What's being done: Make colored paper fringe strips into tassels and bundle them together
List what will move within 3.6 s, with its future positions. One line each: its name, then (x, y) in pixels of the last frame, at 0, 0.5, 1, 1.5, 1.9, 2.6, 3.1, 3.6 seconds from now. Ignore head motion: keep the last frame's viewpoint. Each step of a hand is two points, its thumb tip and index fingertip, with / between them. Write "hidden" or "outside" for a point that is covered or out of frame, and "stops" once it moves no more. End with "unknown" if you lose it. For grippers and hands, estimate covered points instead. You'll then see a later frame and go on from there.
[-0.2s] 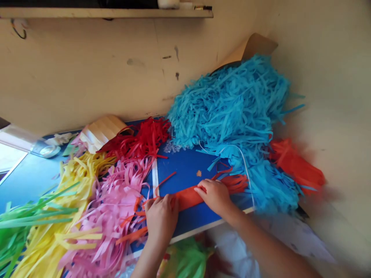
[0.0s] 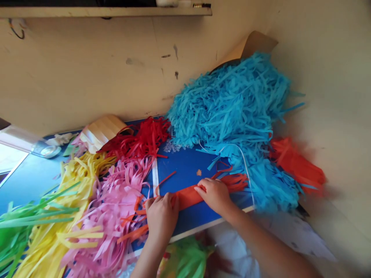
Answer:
orange paper fringe strip: (187, 198) (188, 195) (189, 194) (188, 191) (187, 191) stops
left hand: (174, 195)/(173, 201) (183, 208)/(186, 204) (178, 203)/(182, 201) (174, 196)/(177, 201) (175, 190)/(175, 198) (179, 193)/(182, 193) (172, 191)/(173, 194) (173, 189)/(176, 190)
right hand: (197, 186)/(199, 189) (206, 201)/(196, 198) (201, 199)/(199, 192) (198, 188)/(201, 192) (199, 183)/(204, 189) (193, 187)/(196, 189) (197, 187)/(201, 186) (197, 183)/(199, 184)

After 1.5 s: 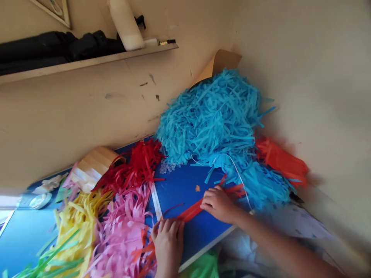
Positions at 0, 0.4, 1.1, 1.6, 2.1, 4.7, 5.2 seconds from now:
orange paper fringe strip: (192, 212) (191, 211) (190, 209) (190, 207) (190, 209) (190, 234) (177, 244)
left hand: (179, 221)/(183, 224) (179, 213)/(180, 222) (183, 216)/(187, 215) (176, 216)/(178, 217) (177, 212)/(180, 213) unknown
right hand: (201, 205)/(204, 208) (200, 200)/(206, 205) (195, 206)/(199, 207) (200, 204)/(203, 203) (199, 200)/(201, 201) (183, 222)/(188, 216) (167, 202)/(171, 201)

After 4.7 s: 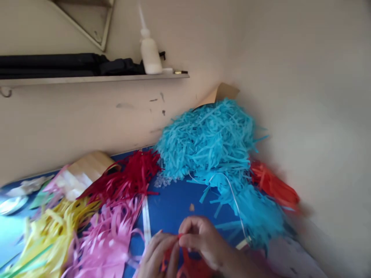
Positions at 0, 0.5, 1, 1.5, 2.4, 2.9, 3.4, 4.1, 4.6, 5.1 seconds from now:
orange paper fringe strip: (183, 259) (163, 270) (156, 269) (173, 275) (171, 254) (172, 256) (172, 256) (174, 253) (174, 254) (178, 258)
right hand: (176, 244)/(181, 237) (160, 219)/(164, 219) (163, 196)/(161, 199) (181, 229)/(183, 223) (186, 232)/(187, 230) (187, 238)/(186, 236) (188, 239)/(188, 246) (194, 235)/(191, 242) (193, 239)/(190, 244) (187, 215)/(187, 219)

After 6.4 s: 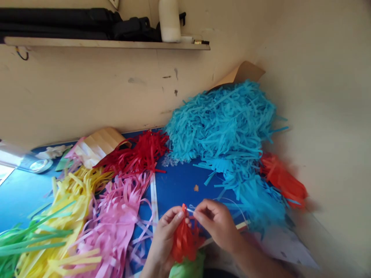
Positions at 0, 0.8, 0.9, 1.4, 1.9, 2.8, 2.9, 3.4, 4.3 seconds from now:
orange paper fringe strip: (184, 238) (194, 257) stops
white string: (192, 211) (273, 215) (282, 226) (270, 198) (259, 188) (206, 194) (194, 199) (196, 198) (189, 210)
blue paper tassel: hidden hidden hidden (245, 156) (249, 153) (195, 232) (186, 241) (184, 237) (183, 250)
right hand: (195, 212)/(196, 220) outside outside (256, 154)/(260, 150) (260, 148)/(268, 157) (194, 205)/(193, 201) (184, 210)/(182, 209) (187, 207)/(184, 211) (190, 218)/(193, 233)

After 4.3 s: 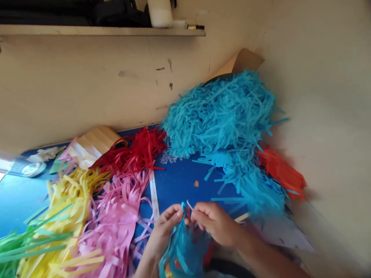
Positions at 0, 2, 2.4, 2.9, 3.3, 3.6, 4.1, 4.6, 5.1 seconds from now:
blue paper tassel: (185, 246) (176, 230) stops
red paper fringe strip: hidden hidden (146, 145) (146, 142) (145, 142) (146, 143) (121, 138) (72, 99) (151, 173)
left hand: (185, 210)/(185, 214) (154, 161)/(156, 161) (144, 135)/(142, 134) (150, 153)/(147, 150) (144, 150)/(141, 150) (140, 147)/(137, 148) (104, 124)/(108, 127) (7, 50)/(31, 64) (136, 199)/(147, 181)
right hand: (192, 214)/(195, 229) (239, 154)/(236, 148) (191, 186)/(186, 184) (183, 200)/(179, 196) (161, 189)/(159, 186) (150, 160)/(146, 157) (133, 169)/(144, 161) (139, 162)/(143, 162) unknown

